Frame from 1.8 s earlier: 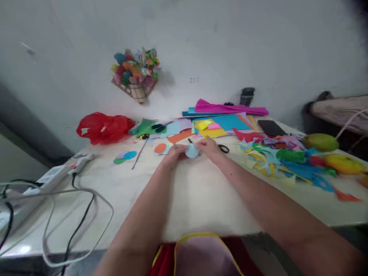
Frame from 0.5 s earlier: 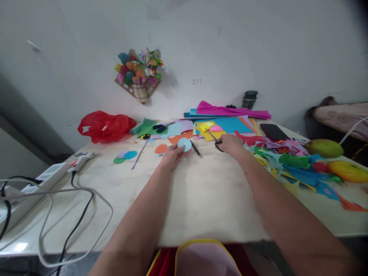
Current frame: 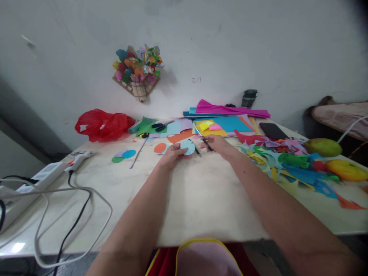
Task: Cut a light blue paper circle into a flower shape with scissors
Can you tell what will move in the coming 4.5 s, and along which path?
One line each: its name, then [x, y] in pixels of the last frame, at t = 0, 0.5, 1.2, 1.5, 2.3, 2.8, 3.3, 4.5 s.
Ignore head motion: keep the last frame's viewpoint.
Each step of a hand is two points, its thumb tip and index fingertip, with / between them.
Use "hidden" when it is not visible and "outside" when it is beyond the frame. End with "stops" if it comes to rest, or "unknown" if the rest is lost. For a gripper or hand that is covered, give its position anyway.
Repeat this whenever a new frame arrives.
light blue paper circle: [187, 147] [190, 151] [187, 148] [188, 148] [178, 142] stops
black-handled scissors: [204, 140] [200, 144] [201, 140] [197, 142] [196, 149] stops
left hand: [188, 150]/[189, 148] [191, 153]/[192, 151] [188, 150]/[189, 148] [191, 151]/[190, 150] [181, 143]/[181, 140] stops
right hand: [199, 144]/[199, 140] [196, 149]/[197, 141] [195, 146]/[198, 139] [192, 149]/[195, 140] [192, 150]/[195, 154] [191, 151]/[193, 154] stops

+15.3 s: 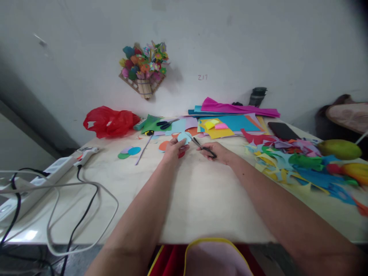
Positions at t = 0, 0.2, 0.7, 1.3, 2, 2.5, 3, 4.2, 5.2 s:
light blue paper circle: [185, 138] [184, 139] [188, 143] [189, 142] [190, 144] [191, 143] [193, 144] [185, 142] [185, 142]
left hand: [186, 140]/[185, 139] [186, 140]/[183, 140] [190, 143]/[186, 140] [191, 140]/[190, 141] [192, 141]/[189, 143] [193, 141]/[190, 144] [194, 140]/[190, 144] [184, 138]/[182, 141] [185, 139]/[180, 139]

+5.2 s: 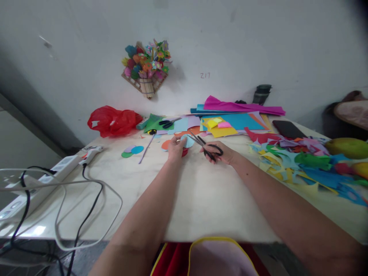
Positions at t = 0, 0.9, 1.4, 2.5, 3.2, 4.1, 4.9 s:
left hand: [188, 137]/[183, 138] [191, 138]/[189, 141] [192, 139]/[190, 141] [184, 135]/[183, 138] [184, 135]/[183, 138] [189, 135]/[187, 139] [190, 137]/[187, 140]
right hand: [203, 147]/[202, 152] [197, 154]/[201, 148] [203, 151]/[205, 146] [204, 154]/[205, 146] [204, 154]/[205, 146] [199, 153]/[202, 147] [197, 154]/[199, 149]

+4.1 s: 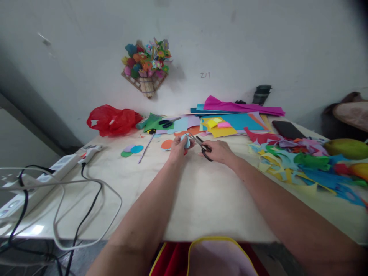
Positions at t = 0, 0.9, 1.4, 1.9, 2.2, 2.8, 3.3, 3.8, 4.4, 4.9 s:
light blue paper circle: [186, 142] [186, 142] [189, 142] [192, 141] stops

